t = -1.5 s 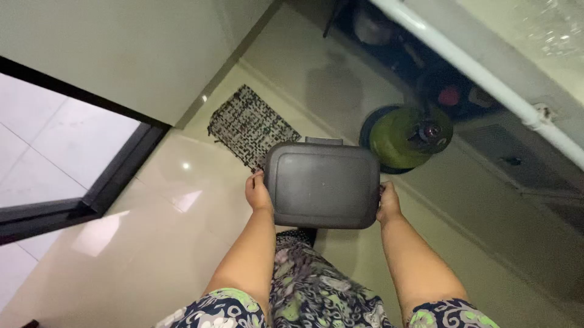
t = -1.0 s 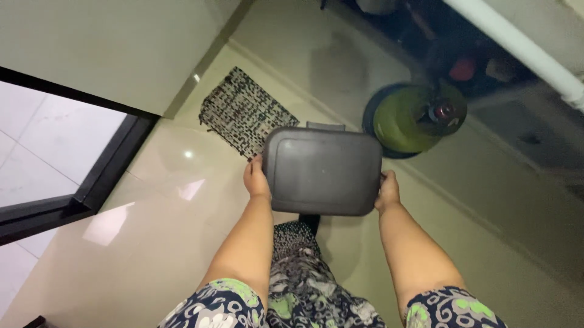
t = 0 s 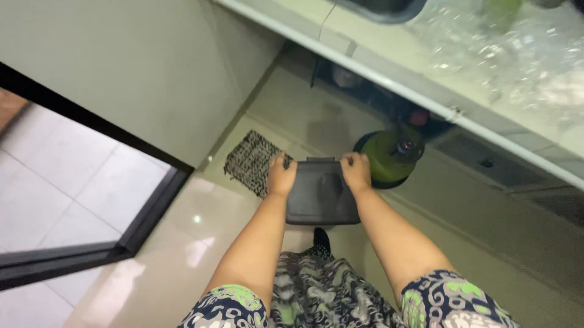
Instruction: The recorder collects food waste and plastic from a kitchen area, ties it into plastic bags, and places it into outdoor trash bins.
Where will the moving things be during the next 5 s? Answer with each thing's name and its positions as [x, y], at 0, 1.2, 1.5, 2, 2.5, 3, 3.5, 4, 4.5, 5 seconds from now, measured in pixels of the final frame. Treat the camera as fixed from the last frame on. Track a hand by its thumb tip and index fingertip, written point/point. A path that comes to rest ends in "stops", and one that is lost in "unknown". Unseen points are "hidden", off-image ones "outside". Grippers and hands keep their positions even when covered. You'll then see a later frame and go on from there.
clear plastic bag: [506, 55] [519, 67] [428, 56] [326, 80] [254, 104] [202, 192] [243, 198] [298, 214] [322, 215] [312, 219]
left hand: [295, 161]/[282, 151] [338, 101]/[323, 77] [312, 68]/[285, 51] [283, 91]/[233, 69] [204, 124]/[148, 103] [173, 136]/[168, 146] [226, 160]/[230, 164] [308, 177]/[300, 186] [313, 217]/[312, 207] [272, 230]/[265, 228]
right hand: [344, 159]/[345, 157] [434, 55]/[439, 55] [400, 47]/[402, 45] [308, 82]/[329, 82] [250, 119]/[254, 100] [180, 151]/[184, 149] [235, 176]/[240, 172] [307, 188]/[316, 189] [323, 222]/[332, 221] [345, 226]/[351, 230]

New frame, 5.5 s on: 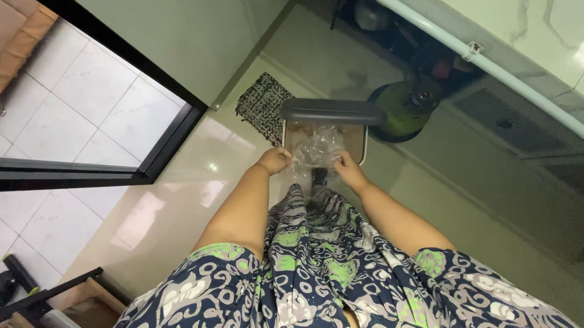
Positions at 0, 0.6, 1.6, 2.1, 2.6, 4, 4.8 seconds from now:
clear plastic bag: [317, 155] [317, 149] [323, 148] [321, 149] [333, 146] [338, 148] [328, 153]
left hand: [294, 161]/[291, 160] [278, 145]/[266, 134] [306, 154]/[307, 143] [326, 155]/[319, 150] [332, 146]/[322, 158] [328, 149]/[334, 144] [308, 149]/[302, 141]
right hand: [335, 165]/[333, 156] [361, 156]/[360, 154] [364, 154]/[368, 147] [352, 166]/[340, 157] [340, 146]/[365, 144] [352, 168]/[347, 140] [352, 146]/[351, 141]

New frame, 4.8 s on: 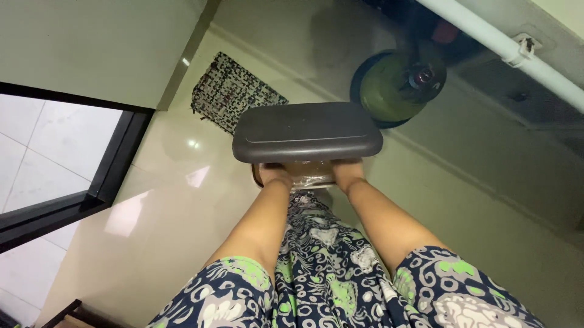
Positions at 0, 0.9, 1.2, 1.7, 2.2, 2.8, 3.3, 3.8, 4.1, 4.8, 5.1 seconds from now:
pedal trash bin with dark gray lid: [308, 145] [308, 145] [308, 145] [308, 145] [307, 148] [307, 142] [317, 98] [304, 43] [291, 32] [282, 33] [283, 20]
left hand: [286, 167]/[278, 155] [299, 177]/[290, 175] [282, 185]/[284, 173] [234, 162]/[235, 156] [259, 150]/[246, 138] [263, 153]/[253, 147] [266, 103]/[254, 94] [247, 13]/[238, 2] outside outside outside
right hand: [338, 165]/[337, 154] [335, 176]/[331, 173] [338, 183]/[332, 167] [391, 166]/[387, 156] [374, 147]/[372, 141] [362, 144]/[360, 144] [381, 103]/[380, 105] [362, 60]/[358, 63] [348, 35]/[337, 34] [329, 25]/[329, 29] [323, 35]/[322, 38]

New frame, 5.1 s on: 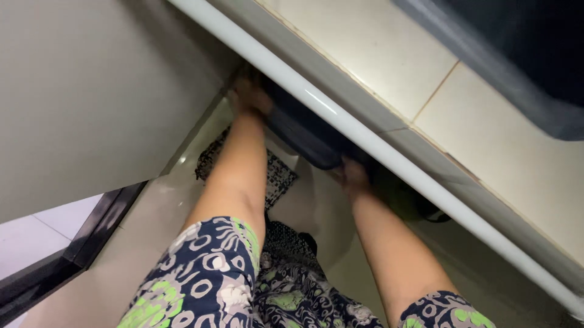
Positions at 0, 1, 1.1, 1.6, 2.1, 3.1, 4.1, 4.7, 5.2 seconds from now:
pedal trash bin with dark gray lid: [304, 129] [305, 84] [305, 84] [305, 84] hidden hidden hidden hidden hidden
left hand: [268, 87]/[255, 62] outside outside outside outside outside outside outside outside
right hand: [343, 153]/[341, 150] [227, 199]/[245, 173] [185, 225]/[199, 195] outside outside outside outside outside outside

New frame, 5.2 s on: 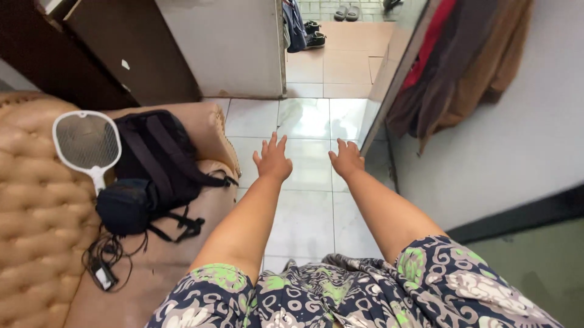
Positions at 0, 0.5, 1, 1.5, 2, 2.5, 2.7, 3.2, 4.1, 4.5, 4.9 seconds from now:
left hand: [286, 164]/[284, 138] [287, 74]/[287, 53] [314, 34]/[317, 16] outside outside outside outside outside outside outside outside
right hand: [329, 154]/[340, 139] [321, 79]/[332, 70] [344, 44]/[354, 38] [363, 0]/outside outside outside outside outside outside outside outside

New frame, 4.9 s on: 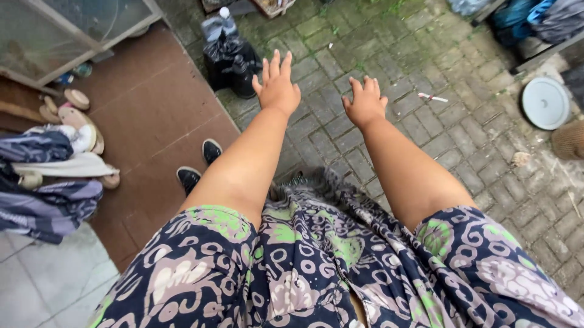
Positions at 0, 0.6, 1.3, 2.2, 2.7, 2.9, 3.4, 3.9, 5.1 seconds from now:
left hand: [295, 89]/[288, 54] [272, 80]/[265, 46] [282, 54]/[270, 21] [278, 2]/outside [270, 6]/outside [267, 7]/outside outside outside outside
right hand: [343, 99]/[352, 78] [316, 81]/[322, 57] [321, 58]/[325, 34] outside [294, 2]/outside [289, 4]/outside outside outside [517, 21]/[545, 12]

